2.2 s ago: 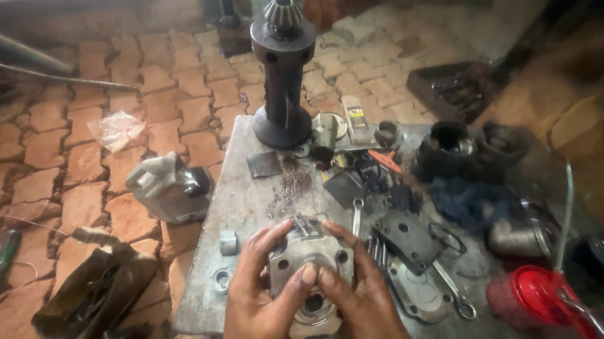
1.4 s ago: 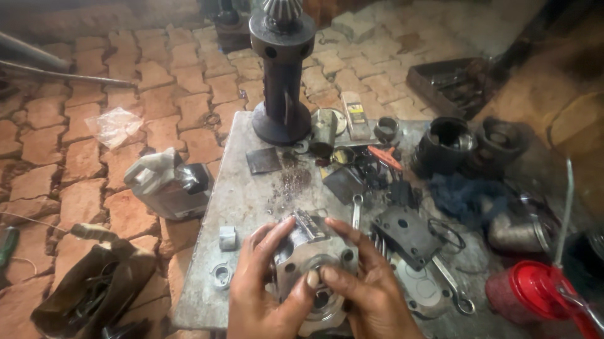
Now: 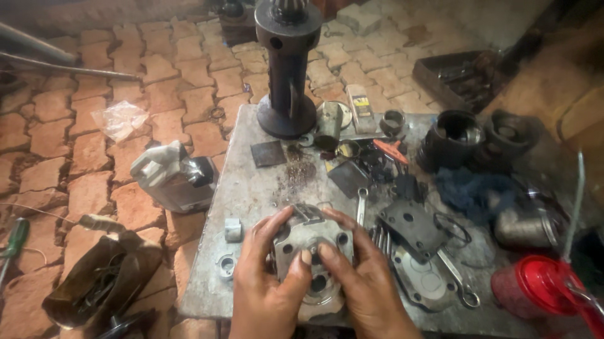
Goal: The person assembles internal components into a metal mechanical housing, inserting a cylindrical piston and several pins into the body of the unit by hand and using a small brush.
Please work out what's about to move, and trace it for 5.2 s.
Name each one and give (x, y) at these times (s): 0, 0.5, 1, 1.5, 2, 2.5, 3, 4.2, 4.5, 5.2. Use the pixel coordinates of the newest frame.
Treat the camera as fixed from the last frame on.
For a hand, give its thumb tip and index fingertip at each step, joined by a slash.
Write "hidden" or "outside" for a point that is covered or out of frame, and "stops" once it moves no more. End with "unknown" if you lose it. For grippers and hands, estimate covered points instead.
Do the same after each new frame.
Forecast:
metal gear pump housing: (313, 259) (311, 260) (312, 264) (308, 275) (301, 277) (301, 266) (294, 260) (216, 317) (204, 326) (237, 329)
left hand: (302, 257)/(288, 213) (295, 245)/(287, 210) (306, 263)/(289, 214) (302, 273)/(283, 224) (296, 279)/(276, 229) (285, 255)/(284, 223) (263, 222)/(297, 214) unknown
right hand: (322, 248)/(322, 214) (336, 250)/(321, 211) (327, 253)/(323, 217) (320, 266)/(317, 227) (312, 272)/(315, 233) (332, 255)/(327, 225) (319, 288)/(348, 221) (329, 275)/(334, 253) (293, 313)/(298, 302) outside

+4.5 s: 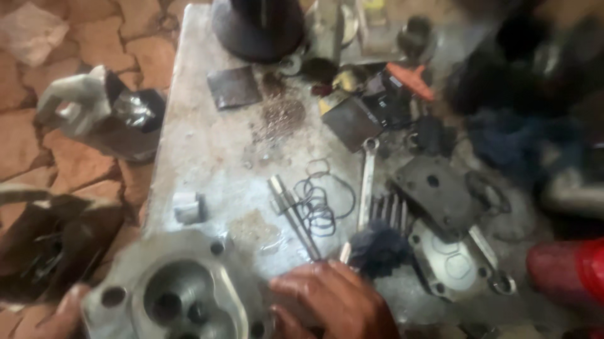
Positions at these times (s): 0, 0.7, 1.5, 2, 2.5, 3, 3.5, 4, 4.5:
metal gear pump housing: (179, 292) (218, 293) (244, 278) (247, 261) (284, 262) (282, 273) (263, 290) (258, 301) (254, 295)
green-handled screwdriver with yellow collar: hidden hidden hidden hidden hidden (306, 275) (297, 287) (295, 303) (297, 310)
left hand: (20, 276)/(46, 252) (100, 265)/(123, 246) (157, 256)/(201, 228) (143, 252)/(165, 207) (190, 243)/(219, 206) (171, 252)/(205, 209) (171, 264)/(257, 214) (159, 270)/(263, 217) (159, 270)/(259, 216)
right hand: (280, 304)/(285, 287) (296, 320)/(297, 314) (295, 250)/(292, 243) (496, 337)/(490, 299) (400, 303)/(382, 286) (340, 291)/(327, 279) (342, 305)/(332, 291) (332, 315)/(325, 302) (328, 321)/(325, 309)

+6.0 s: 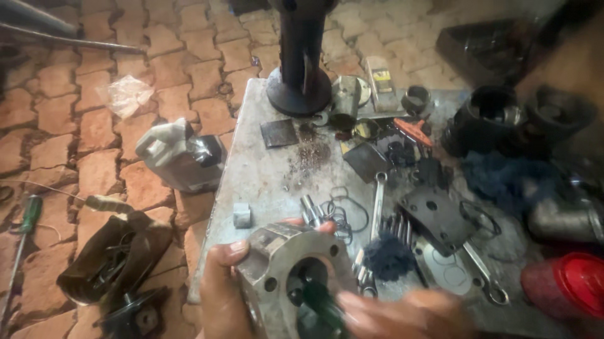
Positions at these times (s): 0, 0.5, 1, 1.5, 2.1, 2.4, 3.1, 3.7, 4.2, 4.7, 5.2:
metal gear pump housing: (294, 280) (288, 279) (290, 285) (285, 283) (283, 284) (289, 286) (277, 276) (316, 280) (351, 267) (352, 270) (286, 282)
green-handled screwdriver with yellow collar: (330, 315) (350, 331) (324, 326) (365, 325) (349, 337) (347, 338) (478, 259) (375, 248) (396, 249) (414, 250) (431, 250)
left hand: (238, 244)/(297, 223) (224, 235)/(292, 220) (228, 242)/(295, 221) (220, 235)/(288, 216) (219, 242)/(280, 219) (222, 237)/(288, 219) (215, 241)/(255, 221) (263, 241)/(297, 230) (321, 296)/(314, 243) (332, 296)/(293, 232) (307, 307)/(259, 225)
right hand: (337, 333)/(345, 312) (337, 328)/(346, 316) (331, 333)/(338, 313) (330, 328)/(330, 303) (328, 324)/(333, 307) (323, 324)/(329, 304) (468, 255)/(441, 246) (354, 262)/(351, 232) (394, 254)/(384, 232) (396, 250)/(378, 229) (422, 236)/(401, 215)

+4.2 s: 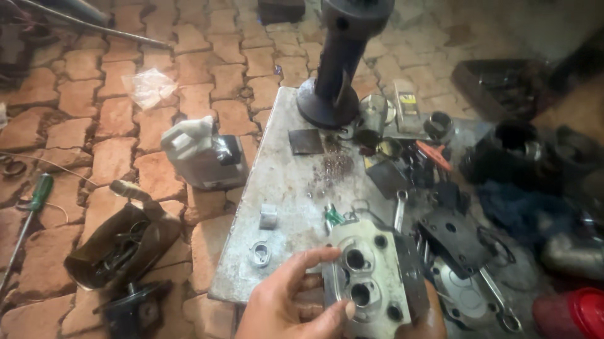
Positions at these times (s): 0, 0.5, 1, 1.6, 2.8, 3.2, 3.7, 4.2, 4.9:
metal gear pump housing: (371, 279) (370, 282) (314, 285) (324, 291) (318, 295) stops
green-handled screwdriver with yellow collar: (416, 265) (432, 268) (447, 271) (482, 279) (489, 288) (488, 285) (486, 279) stops
left hand: (343, 303)/(336, 251) (351, 304)/(314, 239) (326, 313)/(285, 228) (328, 323)/(312, 239) (323, 315)/(288, 231) (306, 297)/(267, 217) (281, 287)/(263, 243) (291, 290)/(291, 273) (310, 310)/(307, 270)
right hand: (406, 271)/(396, 249) (408, 268)/(391, 246) (440, 256)/(418, 234) (465, 273)/(450, 247) (494, 303)/(496, 274) (483, 242)/(490, 237) (384, 283)/(384, 275) (328, 322)/(324, 312) (331, 328)/(333, 286)

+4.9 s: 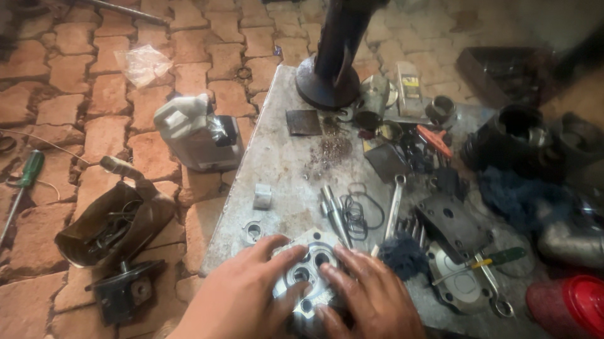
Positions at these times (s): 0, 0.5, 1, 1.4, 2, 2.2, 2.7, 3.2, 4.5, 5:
black rubber O-ring seal: hidden hidden hidden hidden hidden hidden hidden hidden (342, 260) (329, 257)
left hand: (304, 289)/(302, 251) (308, 291)/(303, 252) (314, 291)/(304, 252) (314, 289)/(303, 251) (272, 281)/(244, 196) (270, 264)/(226, 189) (283, 254)/(241, 188) (283, 254)/(254, 196) (288, 252)/(283, 237) (297, 259)/(292, 248)
right hand: (324, 308)/(328, 267) (324, 312)/(338, 265) (333, 308)/(340, 294) (330, 317)/(335, 305) (339, 281)/(342, 257) (412, 237)/(417, 217) (361, 235)/(363, 213) (358, 230)/(358, 214) (354, 261)/(356, 256) (339, 284)/(343, 286)

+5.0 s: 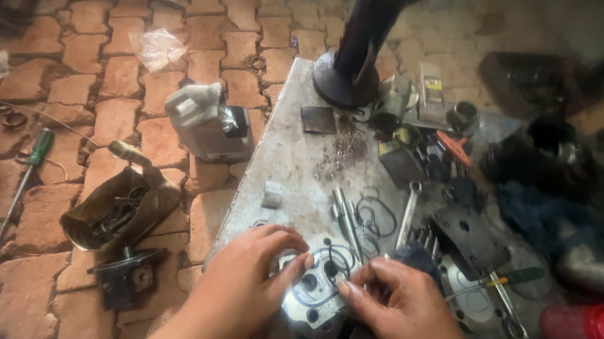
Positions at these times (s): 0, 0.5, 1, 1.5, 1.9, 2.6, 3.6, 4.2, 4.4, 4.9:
black rubber O-ring seal: (337, 261) (319, 279) (321, 287) (329, 272) (321, 274) (319, 272) (316, 278) (316, 284) stops
left hand: (305, 263)/(301, 250) (312, 277)/(311, 264) (311, 278)/(316, 243) (312, 275)/(301, 260) (309, 279)/(297, 262) (304, 287)/(299, 278) (319, 296)/(304, 258) (309, 280)/(298, 259) (303, 282)/(297, 257) (300, 286)/(295, 257)
right hand: (345, 290)/(349, 291) (332, 297)/(339, 315) (344, 300)/(344, 300) (366, 266)/(350, 249) (339, 266)/(339, 254) (334, 266)/(336, 258) (334, 293)/(326, 262) (343, 327)/(331, 290) (346, 325)/(339, 284) (326, 325)/(329, 267)

